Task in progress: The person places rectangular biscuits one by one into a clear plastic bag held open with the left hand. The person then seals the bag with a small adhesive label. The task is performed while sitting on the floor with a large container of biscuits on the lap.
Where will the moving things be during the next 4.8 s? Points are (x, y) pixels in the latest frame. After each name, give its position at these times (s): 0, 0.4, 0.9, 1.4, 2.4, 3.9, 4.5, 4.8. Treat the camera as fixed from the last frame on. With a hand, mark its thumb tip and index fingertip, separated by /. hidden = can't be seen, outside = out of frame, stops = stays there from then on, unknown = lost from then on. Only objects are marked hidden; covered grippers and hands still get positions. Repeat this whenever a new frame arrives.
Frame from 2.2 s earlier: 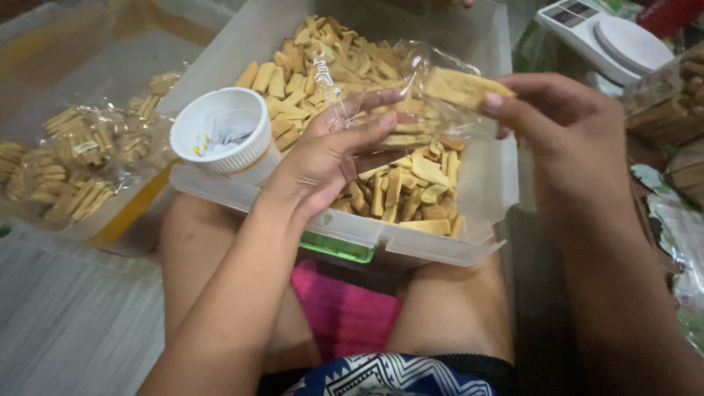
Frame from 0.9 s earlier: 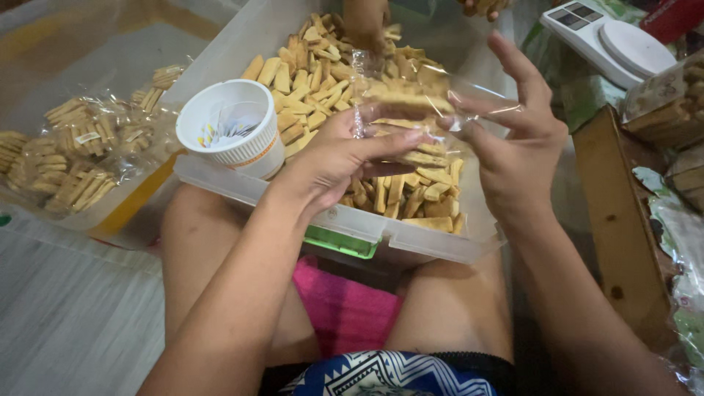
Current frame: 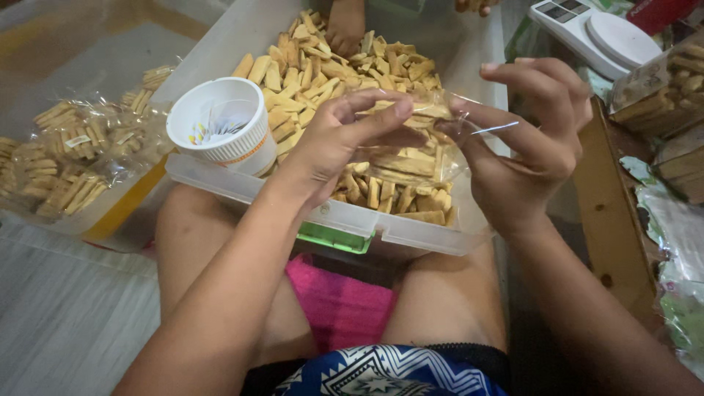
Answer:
clear plastic bag: (409, 137) (398, 141) (380, 115) (382, 111) (396, 129) (379, 111) (385, 108) (388, 117)
rectangular biscuit: (416, 110) (406, 105) (376, 75) (372, 73) (393, 93) (370, 69) (375, 69) hidden
rectangular biscuit: (421, 218) (421, 218) (452, 159) (490, 88) (412, 113) hidden hidden hidden
rectangular biscuit: hidden hidden hidden hidden hidden (449, 147) (444, 101) (399, 96)
left hand: (405, 106)/(417, 101) (390, 106)/(405, 112) (354, 82)/(370, 96) (351, 78)/(368, 92) (372, 96)/(385, 100) (350, 79)/(358, 87) (357, 77)/(368, 87) (371, 85)/(365, 78)
right hand: (439, 123)/(457, 107) (432, 120)/(447, 104) (404, 222)/(396, 207) (513, 90)/(505, 96) (437, 126)/(456, 104) (467, 144)/(460, 135) (467, 123)/(470, 99) (429, 130)/(442, 103)

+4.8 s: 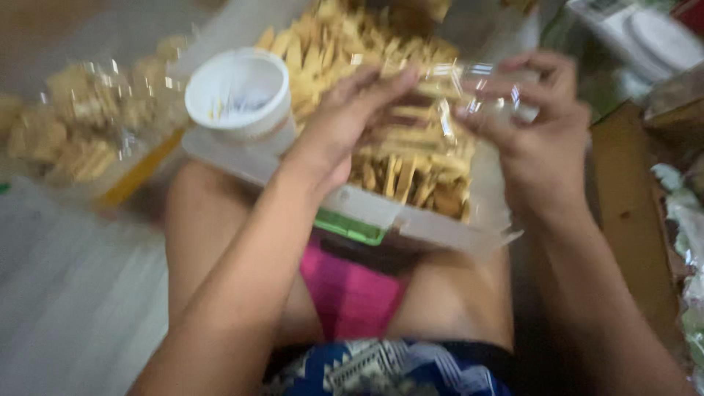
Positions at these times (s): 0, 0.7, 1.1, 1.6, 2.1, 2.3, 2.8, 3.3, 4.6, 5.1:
clear plastic bag: (418, 110) (414, 113) (414, 99) (407, 89) (403, 89) (402, 84) (397, 94) (398, 112) stops
rectangular biscuit: (431, 88) (432, 92) (422, 72) (405, 58) (399, 61) (398, 53) hidden hidden hidden hidden
rectangular biscuit: hidden hidden hidden hidden (430, 159) (435, 131) (474, 77) (407, 96) hidden hidden
rectangular biscuit: hidden hidden hidden hidden hidden hidden hidden hidden (497, 75) (476, 91)
left hand: (406, 76)/(395, 68) (409, 91)/(418, 92) (396, 71)/(406, 78) (377, 61)/(389, 67) (376, 61)/(387, 71) (371, 58)/(385, 70) (380, 67)/(391, 75) (391, 79)/(401, 80) (379, 73)/(392, 81) (385, 72)/(403, 80)
right hand: (461, 125)/(476, 98) (446, 105)/(476, 105) (515, 88)/(519, 89) (415, 179)/(408, 152) (413, 177)/(411, 165) (453, 133)/(457, 128) (502, 98)/(509, 75) (430, 135)/(426, 108) (498, 85)/(498, 62) (503, 99)/(505, 93)

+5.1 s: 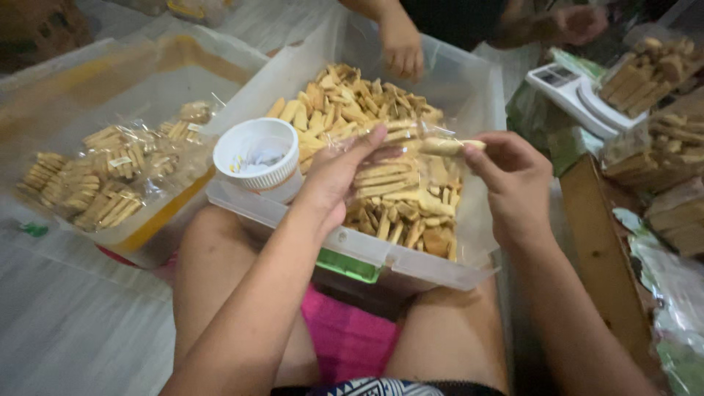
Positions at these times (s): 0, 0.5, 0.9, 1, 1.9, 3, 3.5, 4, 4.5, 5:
clear plastic bag: (387, 160) (388, 161) (393, 175) (395, 176) (396, 176) (404, 170) (404, 171) (398, 155) (407, 151) (402, 154)
rectangular biscuit: (452, 146) (455, 157) (408, 170) (403, 172) (396, 174) hidden hidden hidden hidden hidden
left hand: (379, 132)/(393, 137) (378, 135)/(391, 138) (387, 150)/(395, 153) (391, 147)/(400, 152) (394, 148)/(398, 154) (404, 161)/(406, 150) (404, 162)/(406, 151) (392, 147)/(396, 140) (403, 142)/(407, 131) (398, 146)/(401, 135)
right hand: (473, 153)/(475, 148) (477, 167)/(473, 158) (429, 184)/(433, 162) (424, 182)/(430, 164) (425, 182)/(439, 170) (431, 171)/(443, 160) (427, 173)/(436, 158) (417, 193)/(412, 179) (406, 225)/(386, 208) (404, 231)/(381, 212)

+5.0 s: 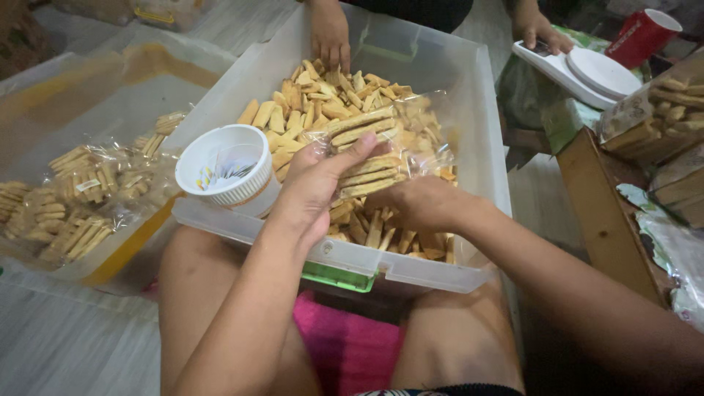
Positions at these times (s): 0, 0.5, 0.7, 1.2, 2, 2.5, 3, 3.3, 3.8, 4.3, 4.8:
rectangular biscuit: hidden hidden hidden (411, 187) hidden hidden hidden hidden hidden (437, 156) (469, 118)
right hand: (391, 228)/(365, 210) (381, 214)/(371, 207) (388, 194)/(382, 185) (430, 183)/(432, 173) (439, 170)/(439, 160) (438, 170)/(438, 158) (436, 171)/(439, 161) (433, 175)/(437, 165) (433, 173)/(437, 158) (452, 160)/(452, 149) (491, 131)/(486, 117)

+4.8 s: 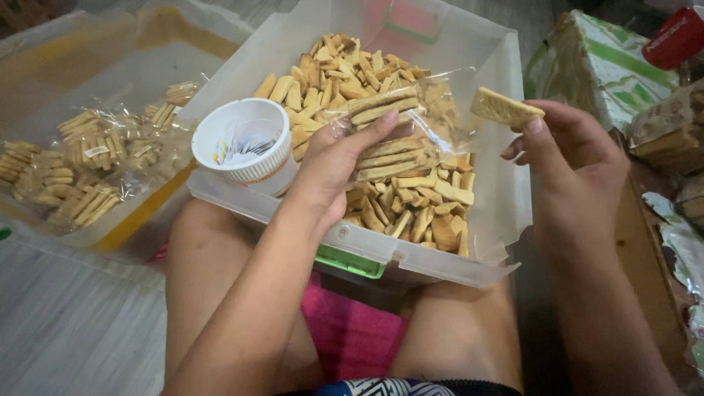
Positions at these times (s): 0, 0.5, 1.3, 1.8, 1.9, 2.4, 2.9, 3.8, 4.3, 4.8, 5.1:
clear plastic bag: (398, 130) (398, 132) (403, 138) (398, 144) (399, 144) (375, 124) (388, 132) (397, 138) (392, 147) stops
rectangular biscuit: (507, 110) (486, 122) (432, 134) (396, 145) (397, 145) hidden hidden hidden hidden hidden hidden
rectangular biscuit: hidden hidden hidden hidden hidden hidden hidden (450, 129) (431, 142) (409, 145) (405, 144)
left hand: (392, 118)/(400, 109) (390, 119)/(400, 108) (395, 123)/(401, 116) (396, 127)/(403, 119) (398, 126)/(403, 116) (366, 109)/(368, 99) (380, 117)/(385, 113) (391, 122)/(399, 116) (392, 125)/(403, 122) (398, 125)/(407, 121) (395, 121)/(396, 125)
right hand: (531, 126)/(526, 111) (518, 133)/(518, 118) (458, 147)/(466, 131) (423, 160)/(427, 142) (431, 158)/(436, 141) (435, 179)/(424, 170) (419, 199)/(411, 181) (457, 137)/(461, 114) (453, 151)/(455, 136) (436, 155)/(440, 139) (429, 156)/(435, 137)

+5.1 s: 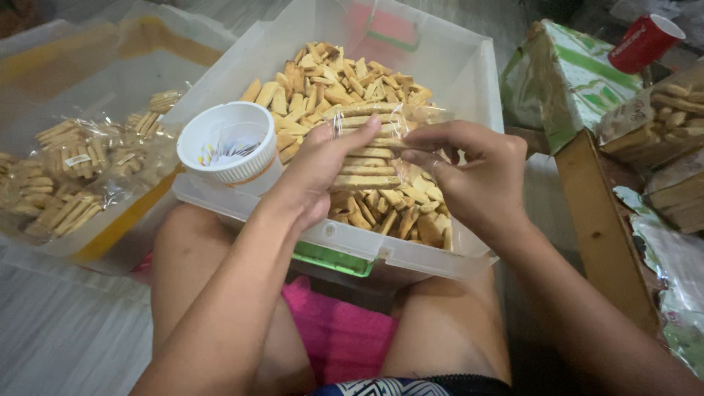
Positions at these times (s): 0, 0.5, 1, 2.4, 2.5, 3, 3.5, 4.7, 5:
clear plastic bag: (375, 146) (366, 155) (370, 163) (372, 165) (372, 163) (377, 167) (375, 173) (380, 168) (382, 170)
left hand: (373, 121)/(374, 126) (325, 92)/(343, 155) (331, 101)/(343, 161) (330, 102)/(343, 156) (332, 104)/(343, 159) (347, 106)/(349, 164) (344, 107)/(349, 149) (350, 108)/(354, 162) (354, 108)/(356, 161)
right hand: (406, 153)/(412, 135) (403, 163)/(409, 147) (399, 168)/(410, 161) (393, 170)/(404, 168) (393, 171)/(402, 167) (406, 181)/(405, 169) (392, 180)/(401, 171) (398, 173)/(403, 176) (398, 174)/(407, 178)

